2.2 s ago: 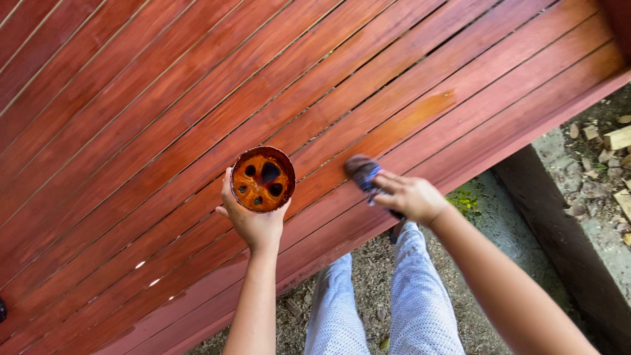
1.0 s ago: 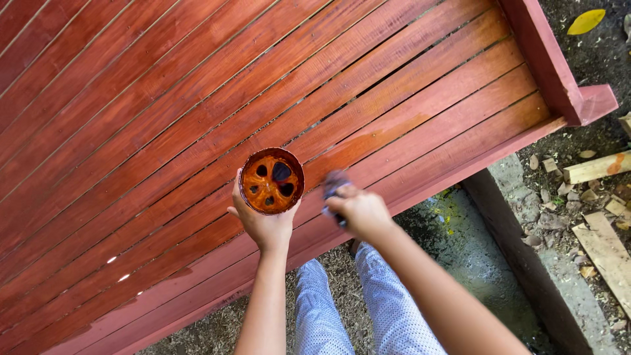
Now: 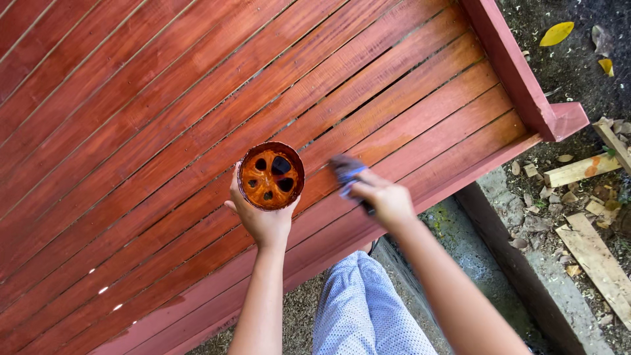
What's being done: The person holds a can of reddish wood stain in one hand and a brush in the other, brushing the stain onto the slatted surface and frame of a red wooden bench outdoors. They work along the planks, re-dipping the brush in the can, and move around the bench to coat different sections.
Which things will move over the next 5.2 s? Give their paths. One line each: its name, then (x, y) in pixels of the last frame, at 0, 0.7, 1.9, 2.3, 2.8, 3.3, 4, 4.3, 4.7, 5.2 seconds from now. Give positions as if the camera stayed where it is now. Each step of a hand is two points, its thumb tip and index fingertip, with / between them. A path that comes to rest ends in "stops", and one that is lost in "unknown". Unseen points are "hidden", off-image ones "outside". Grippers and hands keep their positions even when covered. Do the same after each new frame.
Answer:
cut plastic bottle stain cup: (271, 176) (312, 150) (347, 120) (348, 119) (359, 111) (366, 118) (392, 130) (394, 134) (387, 119) (371, 117)
paintbrush with cloth-wrapped handle: (350, 178) (437, 130) (416, 141) (437, 125) (424, 144) (463, 121) (444, 134) (444, 136) (471, 138) (459, 94)
left hand: (299, 186)/(240, 166) (334, 171)/(284, 129) (361, 147)/(329, 91) (361, 147)/(334, 90) (371, 140)/(344, 80) (373, 147)/(352, 85) (387, 142)/(382, 96) (390, 142)/(394, 103) (379, 144)/(372, 86) (368, 143)/(356, 84)
right hand: (364, 202)/(351, 192) (443, 152)/(435, 137) (417, 146)/(426, 142) (435, 125)/(443, 135) (422, 153)/(429, 153) (452, 137)/(458, 123) (440, 147)/(449, 133) (434, 142)/(444, 128) (460, 146)/(475, 135) (444, 116)/(447, 108)

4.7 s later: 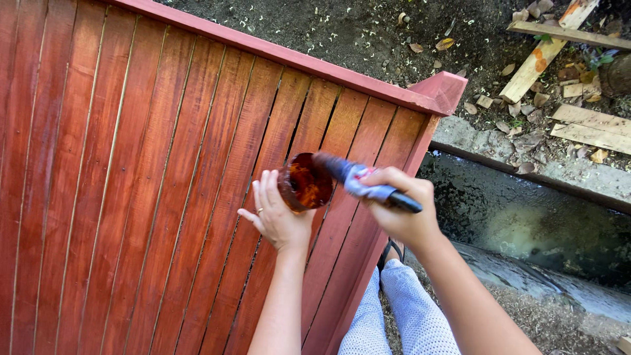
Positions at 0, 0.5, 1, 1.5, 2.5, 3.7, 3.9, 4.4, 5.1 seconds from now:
cut plastic bottle stain cup: (306, 182) (291, 191) (294, 194) (285, 194) (269, 249) outside outside outside outside
paintbrush with cloth-wrapped handle: (363, 181) (346, 126) (359, 124) (329, 206) (319, 179) (324, 232) (294, 322) (297, 236) outside
left hand: (316, 204)/(272, 171) (306, 210)/(258, 180) (312, 211)/(259, 184) (308, 212)/(251, 189) (297, 252)/(234, 255) (287, 353)/outside outside outside outside
right hand: (360, 192)/(363, 179) (349, 149)/(344, 145) (365, 138)/(358, 134) (337, 227)/(321, 217) (328, 184)/(320, 178) (331, 233)/(320, 234) (308, 331)/(296, 333) (298, 233)/(297, 236) (248, 354)/(238, 354)

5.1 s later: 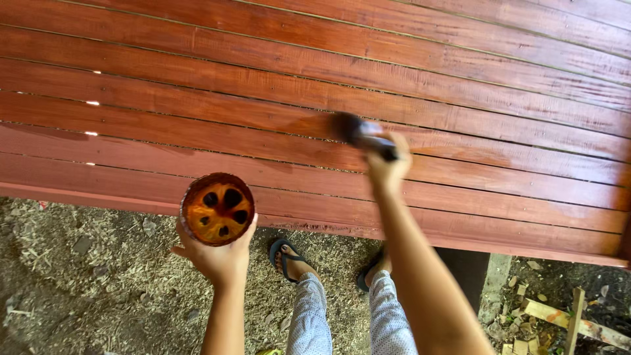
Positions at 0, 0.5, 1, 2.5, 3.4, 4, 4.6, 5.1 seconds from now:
cut plastic bottle stain cup: (217, 209) (241, 192) (200, 196) (410, 153) (148, 230) (128, 197) (107, 187) (107, 181)
paintbrush with cloth-wrapped handle: (365, 136) (396, 151) (346, 151) (598, 197) (193, 128) (304, 102) (150, 91) (196, 97)
left hand: (253, 215)/(188, 208) (271, 202)/(212, 184) (236, 201)/(168, 192) (434, 169)/(390, 144) (184, 216)/(119, 235) (166, 191)/(86, 200) (143, 174)/(77, 194) (147, 166)/(83, 181)
right hand: (369, 147)/(377, 136) (390, 155)/(391, 152) (346, 159)/(358, 149) (591, 196)/(597, 201) (188, 143)/(189, 133) (310, 104)/(320, 102) (152, 96)/(160, 88) (195, 99)/(203, 89)

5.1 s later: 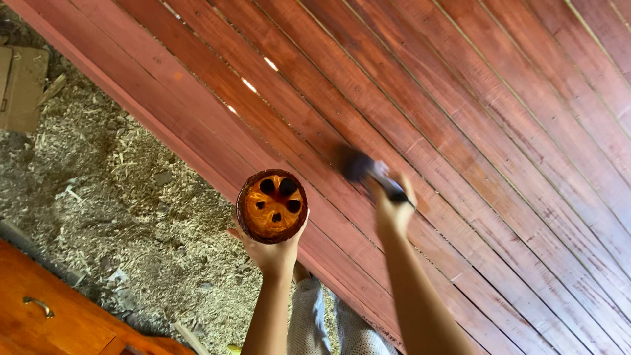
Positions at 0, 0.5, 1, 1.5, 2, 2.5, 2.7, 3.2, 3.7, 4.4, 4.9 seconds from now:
cut plastic bottle stain cup: (271, 206) (262, 198) (207, 180) (187, 150) (253, 196) (297, 231) (310, 257) (307, 289) (145, 331) outside outside
paintbrush with cloth-wrapped handle: (373, 175) (398, 201) (318, 158) (253, 105) (382, 237) (439, 306) (460, 333) outside outside hidden hidden
left hand: (306, 212)/(255, 196) (296, 206)/(242, 189) (240, 189)/(186, 170) (219, 169)/(160, 135) (278, 218)/(231, 179) (316, 255)/(278, 203) (327, 288)/(287, 224) (326, 341)/(285, 259) outside/(106, 271) outside outside
right hand: (371, 175)/(383, 173) (401, 209)/(410, 202) (323, 163)/(333, 169) (249, 112)/(260, 110) (381, 239)/(388, 247) (442, 301)/(445, 311) (456, 331)/(461, 340) outside outside unknown

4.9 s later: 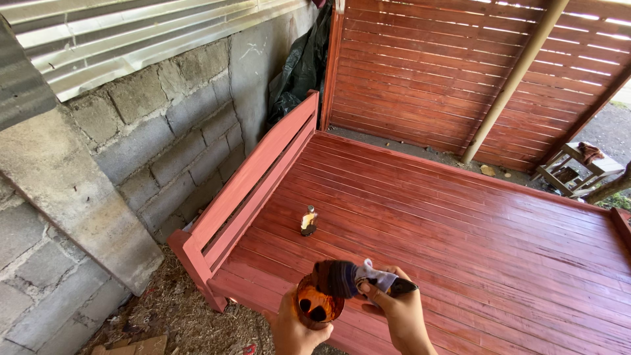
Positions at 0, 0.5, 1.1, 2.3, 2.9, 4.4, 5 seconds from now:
cut plastic bottle stain cup: (318, 300) (316, 292) (303, 283) (300, 268) (286, 244) (242, 281) (238, 283)
paintbrush with cloth-wrapped handle: (363, 279) (365, 272) (321, 270) (302, 261) (295, 231) (286, 298) (340, 332)
left hand: (330, 323)/(298, 282) (328, 315)/(293, 273) (315, 303)/(283, 268) (309, 281)/(282, 244) (291, 252)/(272, 226) (252, 293)/(236, 272) (252, 295)/(237, 280)
right hand: (364, 285)/(372, 279) (366, 280)/(370, 260) (323, 278)/(324, 263) (302, 271)/(299, 255) (294, 240)/(292, 227) (287, 304)/(290, 296) (339, 335)/(345, 332)

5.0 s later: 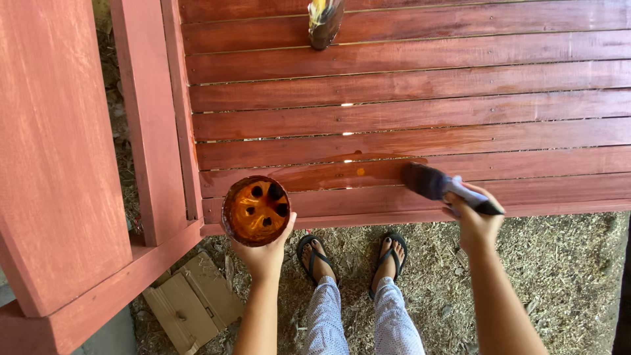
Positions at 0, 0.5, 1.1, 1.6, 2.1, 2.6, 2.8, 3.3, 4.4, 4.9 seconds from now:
cut plastic bottle stain cup: (256, 211) (235, 227) (239, 252) (240, 261) (241, 266) (234, 269) (236, 269) (241, 262) (257, 237) (244, 231)
paintbrush with cloth-wrapped handle: (449, 188) (331, 185) (275, 175) (262, 183) (237, 184) (244, 190) (237, 180) (253, 185) (464, 181) (353, 163)
left hand: (292, 216)/(250, 205) (269, 228)/(213, 227) (271, 251)/(227, 246) (271, 261)/(207, 253) (262, 268)/(218, 254) (265, 270)/(204, 261) (264, 269)/(209, 256) (272, 264)/(209, 252) (292, 246)/(241, 224) (280, 237)/(233, 224)
right hand: (450, 194)/(457, 185) (334, 196)/(336, 181) (276, 184)/(277, 171) (257, 188)/(266, 178) (237, 188)/(246, 185) (242, 190)/(249, 186) (240, 182)/(246, 177) (253, 188)/(261, 181) (459, 179)/(463, 177) (355, 170)/(361, 164)

